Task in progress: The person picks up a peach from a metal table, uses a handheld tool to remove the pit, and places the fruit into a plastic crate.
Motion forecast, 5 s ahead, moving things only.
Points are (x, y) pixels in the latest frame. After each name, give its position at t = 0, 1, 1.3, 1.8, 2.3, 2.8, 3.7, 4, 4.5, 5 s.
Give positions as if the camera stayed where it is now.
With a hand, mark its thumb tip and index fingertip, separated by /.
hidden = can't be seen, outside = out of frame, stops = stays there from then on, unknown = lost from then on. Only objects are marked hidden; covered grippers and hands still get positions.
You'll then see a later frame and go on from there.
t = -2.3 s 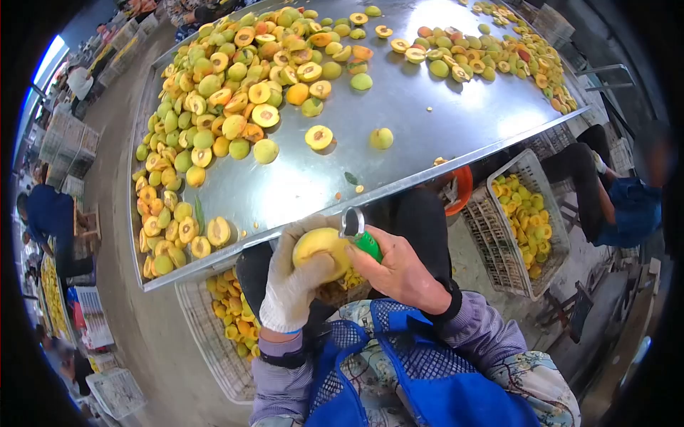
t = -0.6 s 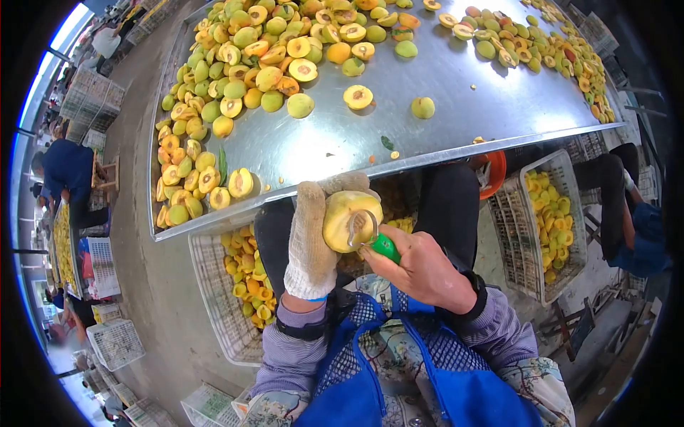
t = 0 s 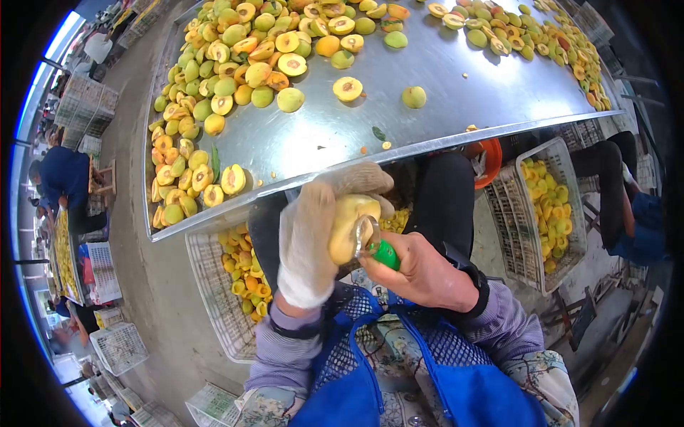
green-handled pitting tool: (376, 246) (384, 235) (387, 233) (380, 233) (376, 226) (371, 226) (355, 229) (357, 230) stops
yellow peach half: (353, 226) (365, 214) (374, 212) (369, 220) (364, 212) (360, 212) (340, 217) (343, 218) (345, 220) (348, 221)
left hand: (318, 191)/(366, 175) (341, 194)/(366, 157) (374, 158)/(392, 180) (384, 159)/(393, 192) (364, 148)/(387, 172) (358, 153)/(381, 173) (327, 163)/(357, 180) (330, 163)/(359, 182) unknown
right hand: (359, 266)/(365, 260) (362, 253)/(372, 256) (367, 248)/(380, 264) (364, 246)/(379, 266) (359, 237)/(375, 257) (355, 239)/(367, 254) (341, 239)/(355, 254) (344, 241)/(355, 256) stops

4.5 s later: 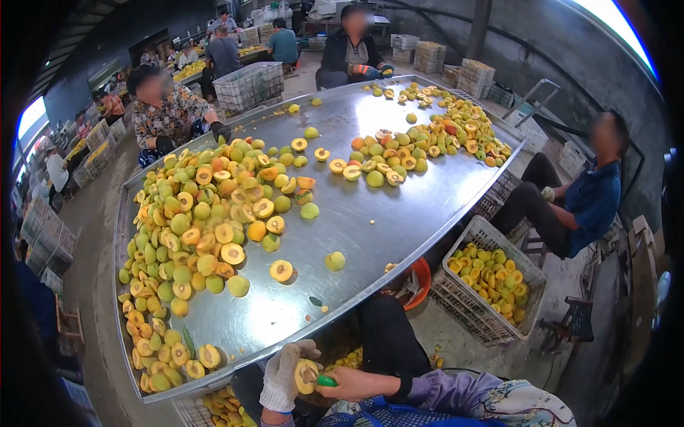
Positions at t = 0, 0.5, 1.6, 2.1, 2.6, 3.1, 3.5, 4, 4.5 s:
right hand: (315, 389)/(329, 397) (315, 390)/(327, 396) (322, 394)/(326, 392) (326, 389)/(325, 383) (326, 392)/(326, 386) (325, 392)/(323, 386) stops

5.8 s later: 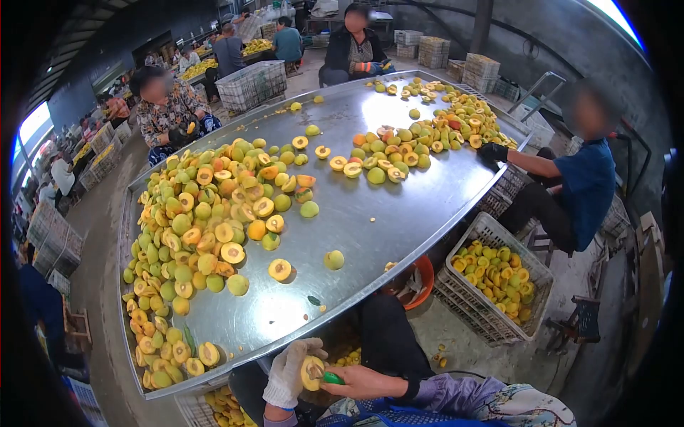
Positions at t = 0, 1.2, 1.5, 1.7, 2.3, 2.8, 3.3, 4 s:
green-handled pitting tool: (326, 376) (331, 370) (331, 367) (332, 368) (346, 363) (343, 363) (341, 376) (341, 365)
yellow peach half: (312, 373) (314, 360) (311, 353) (313, 351) hidden hidden hidden hidden
left hand: (294, 342)/(317, 345) (309, 351)/(304, 336) (310, 352)/(299, 335) (310, 353)/(306, 337) (332, 348)/(329, 329) (330, 347)/(320, 328) (322, 354)/(317, 343) (325, 336)/(328, 329)
right hand: (323, 387)/(317, 378) (324, 380)/(324, 379) (321, 377)/(323, 376) (319, 379)/(322, 381) (330, 375)/(339, 382) (329, 375)/(340, 381) (325, 388)/(334, 392) (326, 378)/(338, 387)

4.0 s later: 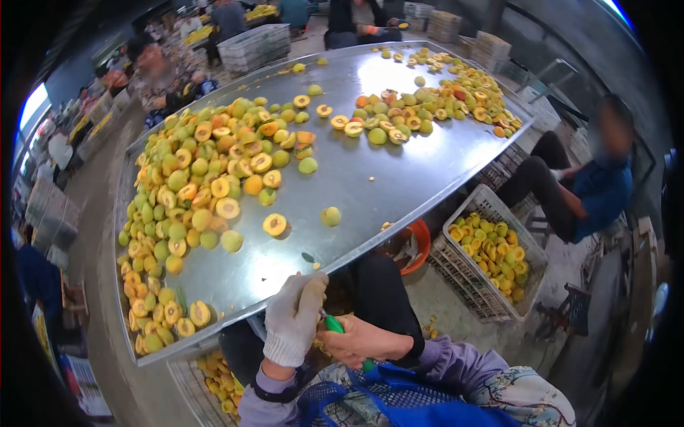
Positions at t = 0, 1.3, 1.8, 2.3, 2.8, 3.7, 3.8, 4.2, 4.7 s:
green-handled pitting tool: (332, 323) (322, 341) (322, 328) (331, 312) (316, 331) (323, 324) (331, 312) (322, 332) (316, 335)
yellow peach half: hidden (312, 324) (308, 317) (297, 317) (288, 319) (294, 318) (296, 322) (280, 323) (288, 323)
left hand: (317, 289)/(321, 282) (310, 310)/(310, 303) (302, 298)/(308, 289) (292, 311)/(290, 289) (254, 307)/(276, 290) (259, 306)/(281, 281) (291, 322)/(288, 291) (260, 314)/(276, 300) (255, 316)/(272, 292)
right hand: (316, 336)/(329, 347) (309, 354)/(316, 359) (310, 342)/(316, 338) (317, 330)/(317, 322) (309, 345)/(317, 336) (308, 340)/(311, 335) (317, 325)/(318, 326) (312, 347)/(321, 339) (310, 347)/(321, 339)

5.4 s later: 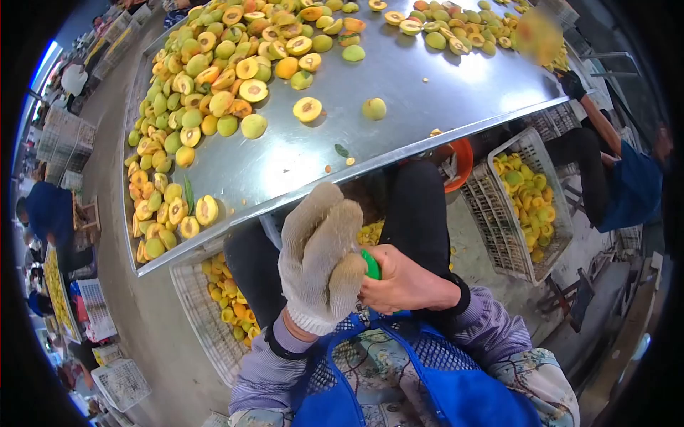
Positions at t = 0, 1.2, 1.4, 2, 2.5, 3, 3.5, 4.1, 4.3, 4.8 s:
green-handled pitting tool: (368, 263) (377, 236) (374, 243) (383, 230) (391, 225) (379, 217) (376, 205) (347, 229) (333, 228) (324, 228)
yellow peach half: hidden (426, 217) (454, 222) (433, 213) (442, 205) (419, 194) (377, 197) (228, 199) (203, 196) (166, 191)
left hand: (365, 259)/(346, 211) (375, 192)/(377, 179) (393, 214)/(383, 173) (380, 189)/(382, 179) (392, 188)/(391, 179) (379, 176)/(381, 165) (330, 169)/(349, 167) (252, 197)/(247, 185) (192, 193)/(184, 181) (196, 204)/(192, 190)
right hand: (342, 277)/(349, 284) (356, 253)/(384, 271) (354, 258)/(371, 272) (364, 248)/(388, 264) (373, 245)/(394, 261) (365, 233)/(376, 246) (369, 219)/(371, 216) (339, 246)/(343, 250) (326, 243)/(329, 250) (318, 241)/(319, 249)

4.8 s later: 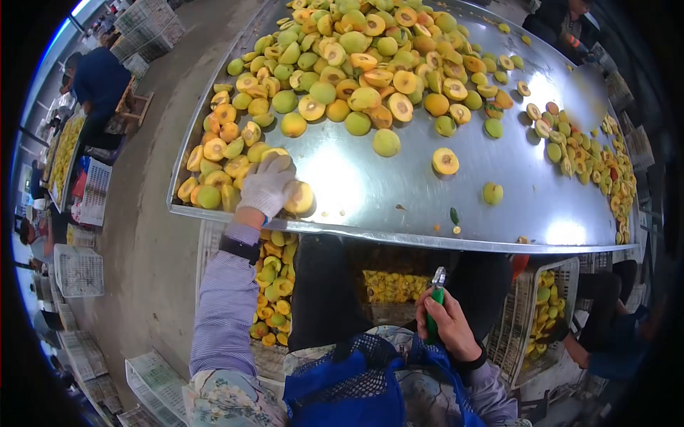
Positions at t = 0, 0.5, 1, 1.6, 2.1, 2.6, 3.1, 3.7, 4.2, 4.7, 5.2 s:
green-handled pitting tool: (437, 292) (425, 299) (427, 302) (466, 308) (465, 314) (476, 327) (470, 333) (478, 346) (448, 337) (441, 308) (445, 302)
yellow peach half: (298, 197) (310, 188) (303, 189) (445, 263) (467, 296) (478, 305) (488, 315) (504, 328) (352, 273) hidden hidden
left hand: (292, 186)/(294, 168) (307, 212)/(305, 171) (310, 194)/(310, 176) (454, 248)/(455, 229) (465, 274)/(475, 256) (511, 293)/(505, 272) (512, 298)/(500, 294) (515, 323)/(517, 301) (348, 252)/(355, 237) (464, 218)/(471, 196) (488, 208)/(496, 196)
right hand: (427, 302)/(421, 306) (420, 310)/(413, 315) (427, 315)/(419, 312) (457, 325)/(460, 315) (454, 327)/(466, 316) (466, 334)/(460, 340) (460, 344)/(465, 361) (475, 353)/(477, 370) (442, 350)/(443, 361) (436, 320)/(434, 318) (442, 310)/(437, 310)

